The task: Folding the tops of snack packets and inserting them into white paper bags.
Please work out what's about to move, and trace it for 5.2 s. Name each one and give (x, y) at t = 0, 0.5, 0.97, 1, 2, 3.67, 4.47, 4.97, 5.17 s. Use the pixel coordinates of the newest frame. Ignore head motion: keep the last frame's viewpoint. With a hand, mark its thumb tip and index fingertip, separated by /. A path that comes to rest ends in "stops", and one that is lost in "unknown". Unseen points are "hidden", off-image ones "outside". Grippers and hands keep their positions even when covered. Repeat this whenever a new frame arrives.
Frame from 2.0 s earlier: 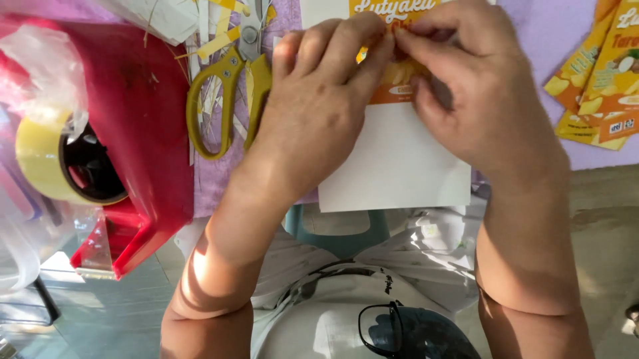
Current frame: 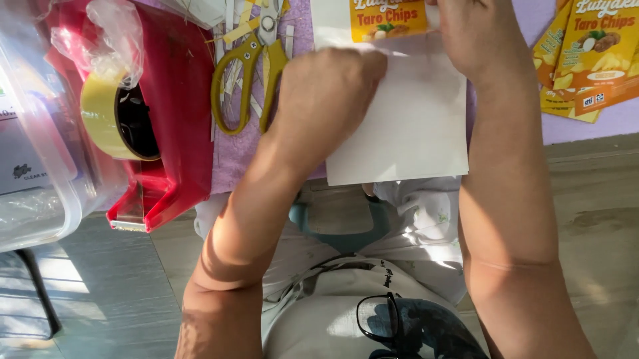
yellow Taro Chips label: hidden (377, 25) (390, 26) (391, 25) (383, 30) hidden hidden hidden hidden
yellow Taro Chips label: (597, 38) (597, 38) (597, 38) (597, 38) (597, 38) (604, 36) outside (523, 2) (454, 18)
white paper bag: hidden hidden hidden hidden hidden (395, 71) (395, 71) (404, 79) (401, 98)

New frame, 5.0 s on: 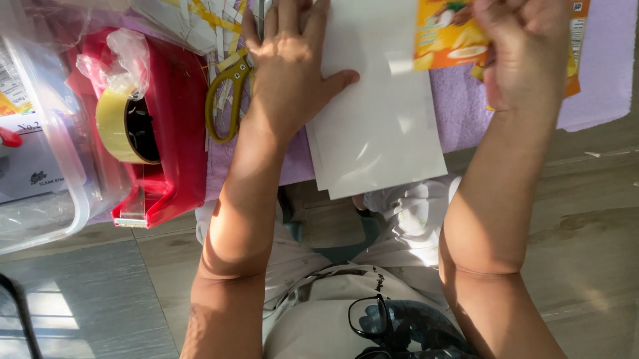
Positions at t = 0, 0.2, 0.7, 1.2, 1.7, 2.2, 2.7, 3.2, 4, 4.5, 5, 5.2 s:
yellow Taro Chips label: (454, 22) (399, 35) (399, 88) (402, 88) (401, 88) (399, 78) (397, 78) (397, 77) (405, 92) stops
left hand: (354, 78)/outside (341, 28)/(331, 0) (354, 65)/(355, 64) (363, 74)/(362, 78) (364, 74)/(362, 77) (354, 71)/(355, 76) (353, 72)/(357, 76) (346, 65)/(350, 72) (364, 82)/(365, 92) (362, 80)/(365, 87) (354, 80)/(359, 86) (354, 80)/(359, 84)
right hand: outside (418, 27)/outside (380, 57)/(393, 49) (372, 69)/(383, 64) (376, 67)/(384, 66) (372, 64)/(379, 67) (371, 63)/(380, 67) (382, 65)/(379, 64) (371, 84)/(386, 79) (370, 81)/(385, 76) stops

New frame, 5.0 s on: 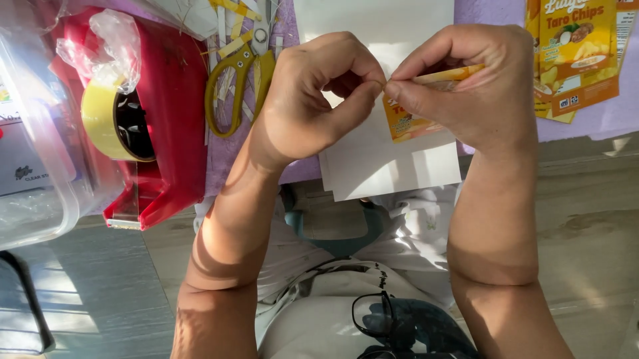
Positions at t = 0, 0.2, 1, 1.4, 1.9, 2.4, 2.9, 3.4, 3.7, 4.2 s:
yellow Taro Chips label: (425, 100) (427, 97) (420, 79) (362, 17) (382, 4) (393, 11) (421, 11) (391, 62) (387, 59) (378, 58)
left hand: (373, 82)/(378, 90) (373, 82)/(378, 87) (371, 73)/(370, 82) (384, 76)/(383, 82) (390, 73)/(370, 58) (353, 33)/(341, 23) (364, 45)/(373, 4) (373, 59)/(363, 63) (373, 53)/(359, 60) (345, 59)/(351, 61)
right hand: (386, 81)/(401, 77) (387, 78)/(401, 76) (385, 69)/(434, 30) (380, 83)/(405, 37) (393, 51)/(400, 34) (406, 40)/(410, 23) (414, 44)/(408, 10) (383, 53)/(393, 41) (382, 41)/(394, 41) (402, 40)/(421, 48)

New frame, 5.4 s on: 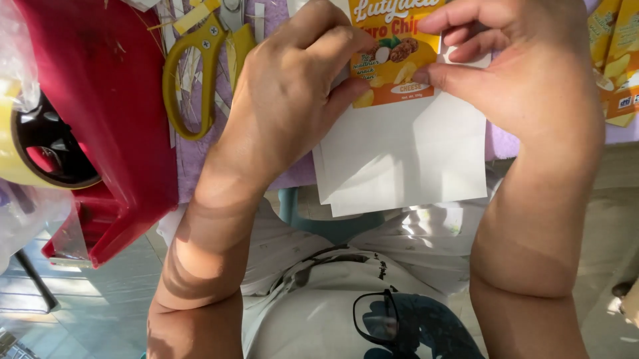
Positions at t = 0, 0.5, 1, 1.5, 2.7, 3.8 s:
left hand: (361, 81)/(364, 43) (361, 81)/(363, 44) (362, 81)/(364, 44) (361, 77)/(363, 43) (369, 73)/(388, 16) (323, 106)/(342, 120)
right hand: (426, 68)/(424, 27) (417, 71)/(426, 27) (414, 73)/(426, 29) (430, 68)/(424, 26) (426, 83)/(404, 25) outside

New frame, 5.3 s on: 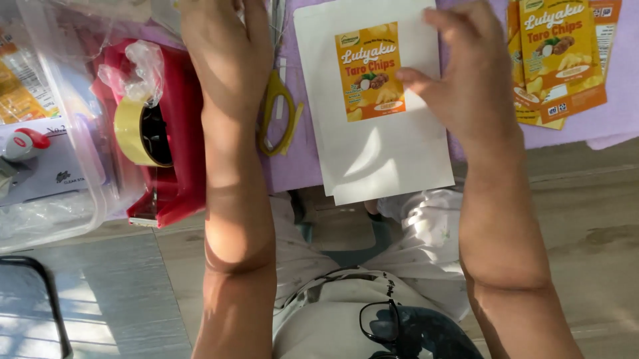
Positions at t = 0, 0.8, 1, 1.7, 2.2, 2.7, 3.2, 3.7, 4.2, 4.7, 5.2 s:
yellow Taro Chips label: (370, 72) (365, 74) (376, 51) hidden hidden hidden hidden hidden hidden hidden hidden
white paper bag: (377, 100) (378, 99) (386, 83) hidden hidden hidden hidden hidden hidden hidden hidden
yellow Taro Chips label: (557, 42) (557, 42) (557, 42) (557, 42) (561, 39) (487, 52) (399, 103) (402, 103) (400, 97) (399, 90) (403, 91)
left hand: outside/(249, 6) (328, 74)/(282, 8) (324, 50)/(295, 19) (284, 20)/outside (341, 92)/(318, 22) (357, 67)/(353, 34) (365, 86)/(364, 89) (367, 91)/(368, 93) (366, 89)/(364, 92) (357, 83)/(359, 88) (361, 85)/(365, 86)
right hand: (396, 79)/(417, 19) (417, 84)/(449, 35) (439, 50)/(469, 12) (556, 16)/outside (539, 47)/(591, 31) (506, 31)/(531, 9) (376, 76)/(386, 72) (376, 85)/(384, 80) (374, 78)/(381, 77) (381, 70)/(379, 75) (381, 73)/(382, 74)

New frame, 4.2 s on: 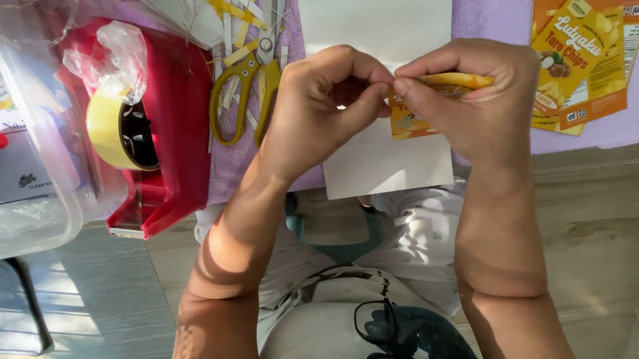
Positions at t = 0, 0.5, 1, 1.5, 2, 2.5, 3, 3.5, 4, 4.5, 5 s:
yellow Taro Chips label: (429, 102) (429, 92) (434, 93) (431, 91) (436, 103) (439, 107) (435, 107) (426, 39) (398, 32) (395, 35) (409, 40)
left hand: (386, 89)/(385, 91) (375, 80)/(379, 87) (379, 83)/(385, 84) (378, 77)/(382, 75) (386, 84)/(392, 93) (389, 91)/(390, 98) (381, 88)/(383, 93) (376, 75)/(370, 82) (365, 68)/(365, 79) (347, 34)/(343, 42) (375, 63)/(375, 21)
right hand: (393, 74)/(401, 74) (403, 65)/(401, 72) (401, 68)/(403, 69) (404, 64)/(401, 69) (395, 81)/(403, 77) (394, 86)/(404, 83) (393, 80)/(400, 78) (385, 73)/(461, 19) (402, 64)/(411, 48) (411, 51)/(415, 33) (424, 53)/(420, 14)

